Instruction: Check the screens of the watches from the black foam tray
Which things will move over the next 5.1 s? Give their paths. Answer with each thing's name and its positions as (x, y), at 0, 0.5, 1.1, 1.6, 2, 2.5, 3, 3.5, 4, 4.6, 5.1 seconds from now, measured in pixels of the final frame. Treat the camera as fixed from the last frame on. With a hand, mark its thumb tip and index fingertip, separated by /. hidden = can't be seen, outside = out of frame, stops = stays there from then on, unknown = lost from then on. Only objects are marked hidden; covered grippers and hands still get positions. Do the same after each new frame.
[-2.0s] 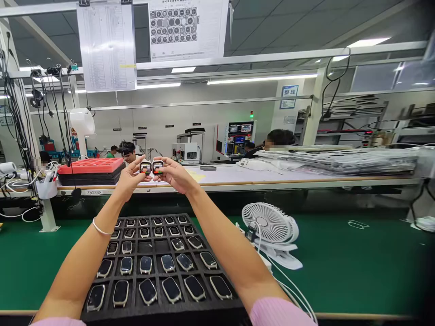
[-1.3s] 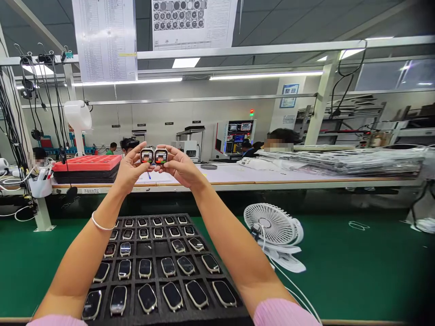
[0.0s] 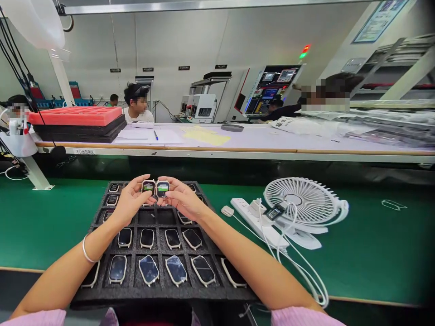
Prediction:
square smartwatch with silver case: (148, 187) (150, 191) (148, 200) (147, 203) (149, 200) (148, 201) stops
square smartwatch with silver case: (162, 188) (163, 193) (162, 196) (162, 200) (163, 199) (163, 200) (164, 201) stops
left hand: (154, 192)/(149, 176) (154, 193)/(151, 181) (150, 205)/(151, 193) (148, 197)/(149, 196) (151, 204)/(150, 193) (155, 207)/(150, 193) (152, 207)/(151, 194) (153, 204)/(152, 196) (154, 204)/(152, 198) (154, 206)/(151, 196) (151, 200)/(151, 197)
right hand: (163, 194)/(158, 180) (163, 196)/(159, 185) (165, 203)/(159, 192) (165, 206)/(160, 193) (166, 207)/(160, 192) (163, 206)/(160, 192) (164, 206)/(161, 194) (163, 206)/(160, 196) (160, 203)/(159, 197) (160, 208)/(159, 196) (165, 191)/(160, 198)

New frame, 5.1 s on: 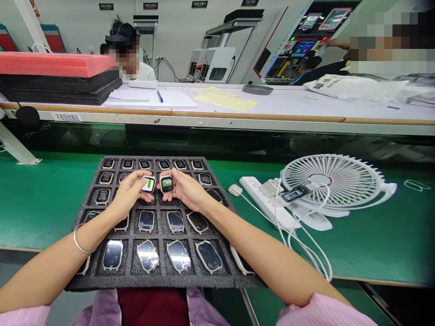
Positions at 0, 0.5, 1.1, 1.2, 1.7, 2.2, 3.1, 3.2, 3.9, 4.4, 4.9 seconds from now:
left hand: (149, 179)/(150, 175) (152, 189)/(151, 174) (154, 185)/(149, 176) (153, 186)/(149, 175) (154, 191)/(150, 172) (153, 184)/(150, 171) (150, 191)/(150, 170) (150, 191)/(150, 170) (152, 184)/(149, 170) (154, 187)/(150, 171) (154, 192)/(150, 170)
right hand: (167, 169)/(161, 176) (162, 186)/(160, 174) (162, 184)/(160, 173) (162, 187)/(160, 173) (162, 191)/(160, 173) (162, 188)/(161, 173) (165, 188)/(161, 172) (164, 185)/(162, 173) (163, 187)/(162, 173) (164, 179)/(163, 174) (163, 190)/(163, 172)

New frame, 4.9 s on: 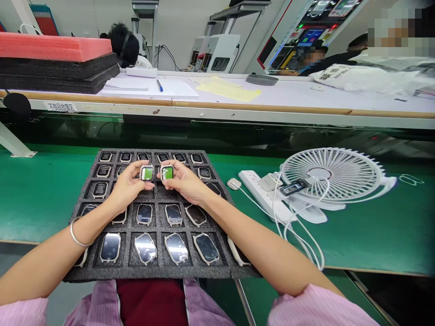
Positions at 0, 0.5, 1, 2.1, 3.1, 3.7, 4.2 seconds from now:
square smartwatch with silver case: (147, 173) (146, 172) (146, 172) (141, 175) hidden (144, 194) (144, 194)
square smartwatch with silver case: (167, 173) (168, 172) (167, 172) (165, 173) (166, 189) (164, 197) (164, 197)
square smartwatch with silver case: hidden hidden hidden hidden (188, 191) (182, 172) (138, 175)
square smartwatch with silver case: (213, 188) (213, 188) (213, 188) (213, 188) (213, 188) (202, 173) (158, 176)
left hand: (152, 185)/(148, 163) (147, 174)/(147, 162) (152, 184)/(148, 161) (152, 178)/(147, 168) (172, 191)/(171, 187) (187, 182)/(184, 176) (151, 178)/(146, 173)
right hand: (161, 183)/(161, 166) (161, 179)/(162, 166) (162, 179)/(162, 164) (168, 172)/(161, 164) (200, 164)/(199, 168) (199, 177)/(198, 173) (158, 176)/(156, 164)

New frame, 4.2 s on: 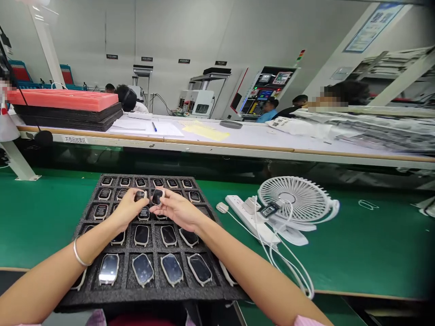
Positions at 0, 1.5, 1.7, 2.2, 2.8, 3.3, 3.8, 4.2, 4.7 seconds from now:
right hand: (156, 197)/(155, 187) (161, 204)/(152, 192) (162, 205)/(152, 193) (161, 205)/(151, 193) (161, 205)/(152, 194) (162, 206)/(152, 194) (162, 206)/(152, 194) (160, 207)/(151, 195) (165, 192)/(159, 189)

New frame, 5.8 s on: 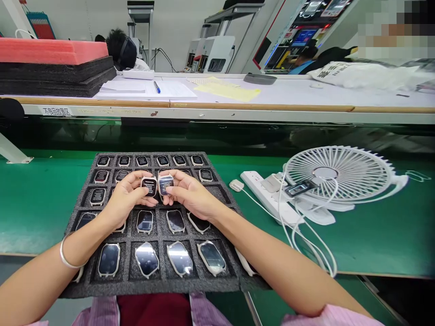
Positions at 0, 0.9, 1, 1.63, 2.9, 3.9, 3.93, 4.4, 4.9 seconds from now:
square smartwatch with silver case: (166, 185) (167, 188) (168, 187) (167, 187) outside (169, 187) stops

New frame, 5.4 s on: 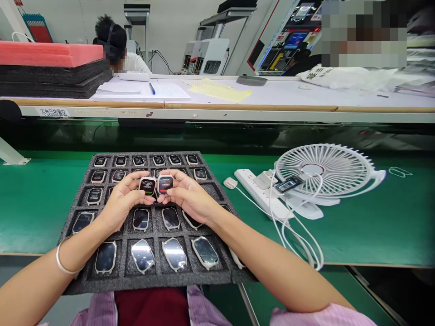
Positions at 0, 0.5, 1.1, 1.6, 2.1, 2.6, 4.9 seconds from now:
square smartwatch with silver case: (148, 187) (147, 186) (146, 186) (145, 186) (144, 188) (145, 188) (103, 145)
square smartwatch with silver case: (165, 184) (165, 185) (165, 184) (164, 184) (163, 187) (164, 187) (189, 150)
left hand: (148, 190)/(148, 174) (147, 197)/(147, 175) (149, 198)/(148, 174) (152, 194)/(146, 174) (151, 191)/(146, 176) (151, 191)/(147, 177) (97, 144)/(111, 136)
right hand: (166, 194)/(161, 175) (167, 197)/(161, 175) (165, 195)/(160, 175) (163, 195)/(159, 175) (163, 191)/(158, 176) (163, 191)/(159, 177) (193, 143)/(177, 146)

